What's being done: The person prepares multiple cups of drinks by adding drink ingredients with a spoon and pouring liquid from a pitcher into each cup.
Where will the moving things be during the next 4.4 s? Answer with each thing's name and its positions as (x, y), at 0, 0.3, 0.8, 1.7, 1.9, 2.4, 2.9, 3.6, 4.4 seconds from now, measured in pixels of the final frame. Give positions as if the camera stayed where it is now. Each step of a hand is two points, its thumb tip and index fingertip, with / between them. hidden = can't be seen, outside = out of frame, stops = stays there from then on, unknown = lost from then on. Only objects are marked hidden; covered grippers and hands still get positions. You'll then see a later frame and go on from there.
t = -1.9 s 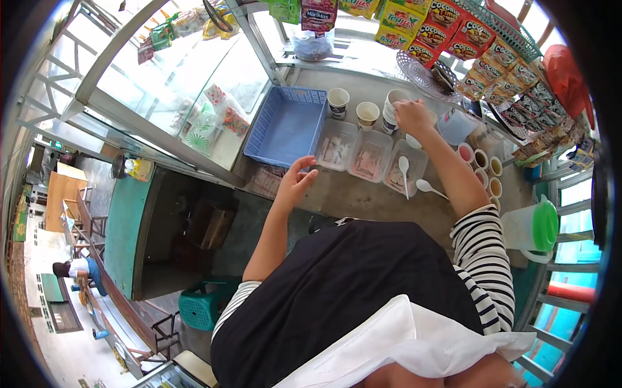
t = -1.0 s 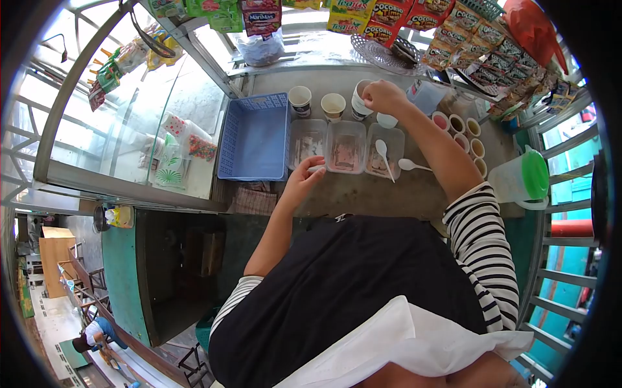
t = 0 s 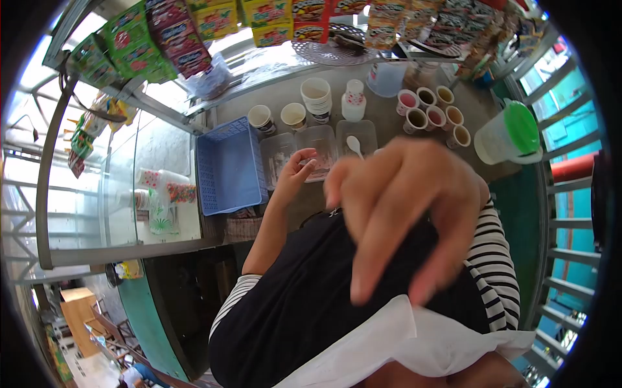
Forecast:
white plastic cup with red dots: (355, 91) (355, 91) (355, 91) (355, 91) (355, 91) (355, 91) (355, 91) (355, 91) (307, 98)
left hand: (314, 163)/(314, 152) (310, 167)/(310, 156) (295, 181)/(294, 171) (294, 175)/(291, 165) (294, 175)/(291, 165) (304, 170)/(303, 161) (294, 182)/(293, 172) (285, 182)/(282, 172) (283, 175)/(281, 166)
right hand: (408, 294)/(370, 275) (408, 351)/(383, 344) (378, 309)/(349, 310) (317, 108)/(314, 104) (315, 105)/(311, 101) (404, 337)/(427, 361) (307, 92)/(299, 88) (336, 83)/(333, 81) (360, 66)/(349, 55)

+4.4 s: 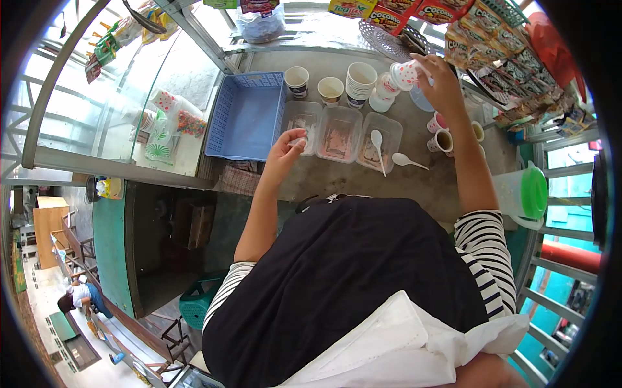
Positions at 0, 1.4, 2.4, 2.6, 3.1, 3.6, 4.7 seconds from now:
white plastic cup with red dots: (407, 75) (482, 235) (329, 234) (322, 219) (352, 194) (353, 190) (334, 185)
white plastic spoon: (378, 146) (378, 146) (373, 140) (382, 135) (375, 157) (376, 157) (390, 153)
left hand: (304, 142)/(304, 132) (452, 183)/(443, 153) (333, 214)/(321, 199) (331, 204)/(322, 189) (357, 202)/(360, 180) (359, 199)/(362, 175) (341, 193)/(343, 170)
right hand: (419, 71)/(413, 57) (458, 199)/(455, 190) (377, 156)/(377, 141) (389, 145)/(387, 135) (386, 160)/(384, 157) (386, 164)/(385, 159) (400, 150)/(397, 151)

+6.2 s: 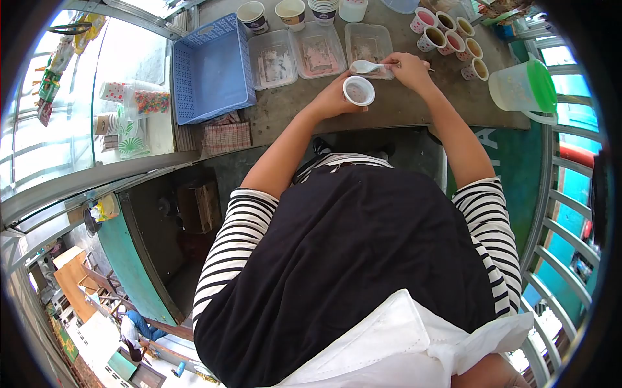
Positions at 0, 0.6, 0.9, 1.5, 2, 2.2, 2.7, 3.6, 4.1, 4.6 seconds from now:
white plastic cup with red dots: (358, 92) (327, 61) (320, 83) (316, 92) (302, 90) (306, 97) (312, 102) stops
white plastic spoon: (372, 66) (382, 44) (370, 53) (373, 52) (367, 56) (343, 47) (330, 58) (312, 67) (322, 54) (329, 55)
left hand: (366, 110)/(365, 85) (344, 76)/(331, 55) (332, 98)/(324, 77) (325, 105)/(314, 75) (318, 99)/(303, 81) (321, 106)/(307, 87) (321, 111)/(310, 92) (323, 110)/(314, 89) (320, 110)/(310, 88) (322, 115)/(314, 93)
right hand: (389, 66)/(385, 64) (402, 47)/(394, 42) (388, 56)/(382, 55) (392, 50)/(386, 49) (385, 55)/(379, 53) (366, 40)/(358, 41) (338, 49)/(339, 50) (325, 66)/(326, 66) (338, 54)/(335, 53) (351, 63)/(343, 60)

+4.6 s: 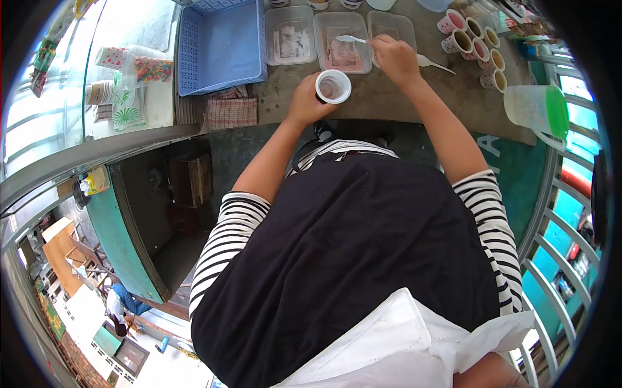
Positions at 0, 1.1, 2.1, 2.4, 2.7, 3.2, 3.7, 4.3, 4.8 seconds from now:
white plastic cup with red dots: (332, 87) (334, 82) (332, 83) (332, 82) (332, 81) (336, 77) (342, 78) (350, 30) (365, 57)
white plastic spoon: (354, 40) (357, 50) (365, 43) (360, 45) (359, 46) (367, 57) (356, 46) (433, 17) (394, 44)
left hand: (338, 100)/(332, 76) (339, 96)/(333, 74) (339, 95)/(330, 72) (339, 94)/(330, 72) (339, 94)/(330, 72) (352, 89)/(342, 77) (359, 88)/(345, 71) (380, 35)/(346, 19) (379, 49)/(352, 36)
right hand: (377, 52)/(368, 48) (380, 57)/(373, 52) (381, 40)/(373, 38) (366, 39)/(367, 40) (366, 36)/(364, 38) (381, 47)/(371, 47) (370, 42)/(360, 40) (428, 8)/(416, 6) (395, 34)/(386, 29)

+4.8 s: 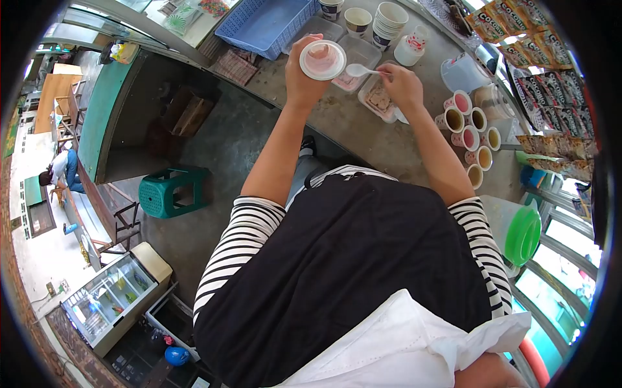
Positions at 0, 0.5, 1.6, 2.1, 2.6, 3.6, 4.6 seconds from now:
white plastic cup with red dots: (322, 60) (369, 74) (505, 139) (520, 177) (514, 180) (517, 191) (514, 181)
clear pitcher with green lid: (512, 231) (512, 231) (516, 224) (558, 237) (559, 242) (561, 278) (530, 249)
left hand: (339, 62)/(319, 40) (386, 85)/(371, 62) (509, 165)/(511, 128) (512, 197)/(528, 165) (506, 200)/(521, 170) (506, 214)/(524, 177) (507, 201)/(524, 169)
right hand: (382, 73)/(379, 67) (435, 125)/(435, 113) (541, 253)/(540, 234) (583, 254)/(587, 235) (581, 242)/(589, 225) (579, 266)/(588, 248) (547, 261)/(546, 247)

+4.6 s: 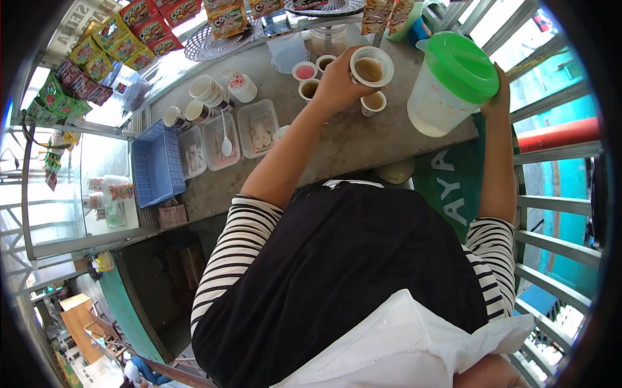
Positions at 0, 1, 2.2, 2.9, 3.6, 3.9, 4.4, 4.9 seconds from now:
white plastic cup with red dots: (370, 69) (226, 149) (153, 182) (127, 215) (131, 193) (134, 185) (134, 167) (139, 176)
white plastic spoon: (284, 132) (284, 132) (147, 180) (108, 212) (110, 185) (123, 157) (123, 144) (119, 181)
clear pitcher with green lid: (451, 83) (402, 114) stops
left hand: (385, 89)/(366, 51) (244, 149)/(224, 140) (165, 197)/(154, 168) (121, 218)/(125, 192) (132, 201)/(137, 169) (135, 193)/(142, 163) (137, 171)/(142, 151) (150, 189)/(150, 165)
right hand: (492, 64)/(478, 57) (408, 132)/(411, 130) (149, 180)/(143, 169) (78, 192)/(88, 187) (84, 169)/(97, 167) (102, 144)/(118, 141) (105, 124)/(118, 123) (103, 166)/(109, 166)

